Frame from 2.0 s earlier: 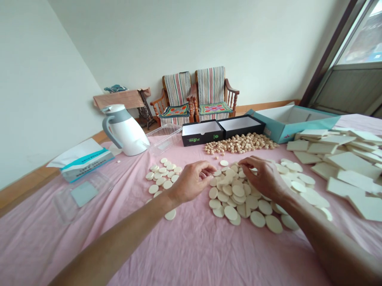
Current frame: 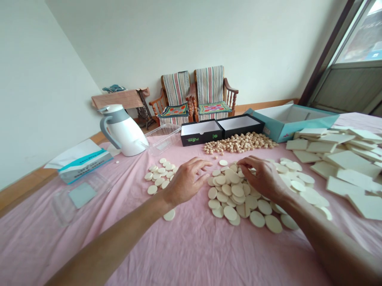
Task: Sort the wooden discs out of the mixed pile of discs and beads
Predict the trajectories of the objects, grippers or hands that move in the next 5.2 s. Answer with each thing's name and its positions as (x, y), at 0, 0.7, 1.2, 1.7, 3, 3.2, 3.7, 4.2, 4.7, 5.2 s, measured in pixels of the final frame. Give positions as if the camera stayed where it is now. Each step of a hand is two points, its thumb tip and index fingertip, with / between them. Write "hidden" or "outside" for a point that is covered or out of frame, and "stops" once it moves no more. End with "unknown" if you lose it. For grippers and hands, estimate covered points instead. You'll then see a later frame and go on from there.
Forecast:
pale wooden disc: hidden (165, 198) (199, 184) (212, 182) hidden hidden hidden hidden hidden hidden
pale wooden disc: hidden hidden hidden hidden hidden (163, 186) (186, 184) hidden hidden hidden
pale wooden disc: hidden hidden hidden hidden hidden (174, 179) (174, 179) (173, 179) (191, 179) hidden
left hand: (207, 174)/(213, 167) (165, 201)/(169, 199) (199, 187)/(204, 184) (187, 184)/(189, 184) (175, 184)/(181, 182) (161, 189)/(167, 185) (184, 184)/(182, 187) (176, 180)/(178, 178) (190, 185)/(191, 180) (193, 154)/(197, 151)

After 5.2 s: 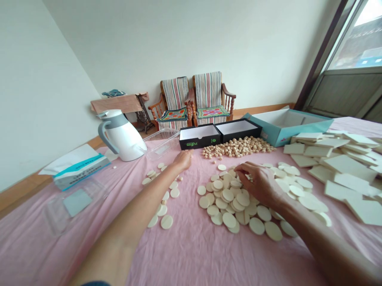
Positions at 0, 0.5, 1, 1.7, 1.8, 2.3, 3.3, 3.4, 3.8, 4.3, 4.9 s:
pale wooden disc: (167, 222) (167, 222) (167, 222) (159, 222) (158, 222) (152, 222) (208, 189) hidden hidden hidden hidden
pale wooden disc: hidden hidden (174, 194) (174, 194) (174, 194) (174, 194) (174, 194) (174, 194) (174, 193) (201, 191) (201, 190)
pale wooden disc: hidden hidden hidden hidden hidden (172, 187) (172, 187) hidden hidden hidden (178, 183)
left hand: (191, 158)/(195, 156) (222, 171)/(225, 166) (172, 198)/(175, 196) (219, 198)/(224, 190) (226, 191)/(230, 182) (151, 222)/(155, 224) (219, 190)/(219, 181) (205, 186)/(207, 183) (175, 196)/(176, 195) (199, 189)/(201, 183) (180, 186)/(181, 184)

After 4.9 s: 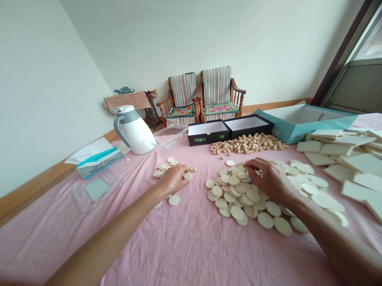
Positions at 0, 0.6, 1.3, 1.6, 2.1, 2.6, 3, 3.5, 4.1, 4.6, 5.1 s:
pale wooden disc: (187, 176) (208, 179) stops
pale wooden disc: (174, 199) (174, 199) (174, 199) (174, 199) (194, 196) (210, 208) stops
pale wooden disc: hidden hidden hidden (174, 187) (174, 187) (175, 188) (198, 186) (208, 195) stops
pale wooden disc: hidden hidden hidden hidden (153, 203) (154, 203) (154, 203) (155, 202) (200, 205) stops
pale wooden disc: hidden hidden hidden hidden (163, 194) (163, 194) (163, 194) (163, 194) (163, 194) (163, 196) (200, 187)
left hand: (189, 179)/(189, 177) (170, 192)/(174, 189) (189, 189)/(196, 180) (173, 201)/(174, 199) (191, 204)/(196, 194) (170, 190)/(179, 192) (184, 185)/(194, 175) (154, 206)/(154, 204) (165, 193)/(166, 193) (161, 199)/(162, 198) (197, 195)/(200, 186)

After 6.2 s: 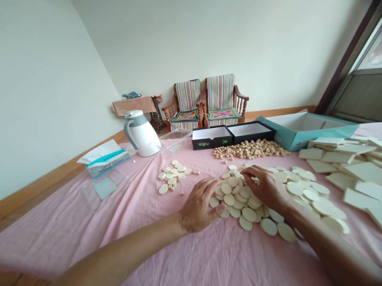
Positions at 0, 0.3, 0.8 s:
left hand: (225, 207)/(222, 182) (178, 179)/(180, 175) (153, 168)/(156, 168)
right hand: (245, 175)/(241, 176) (242, 172)/(237, 172) (186, 174)/(185, 171)

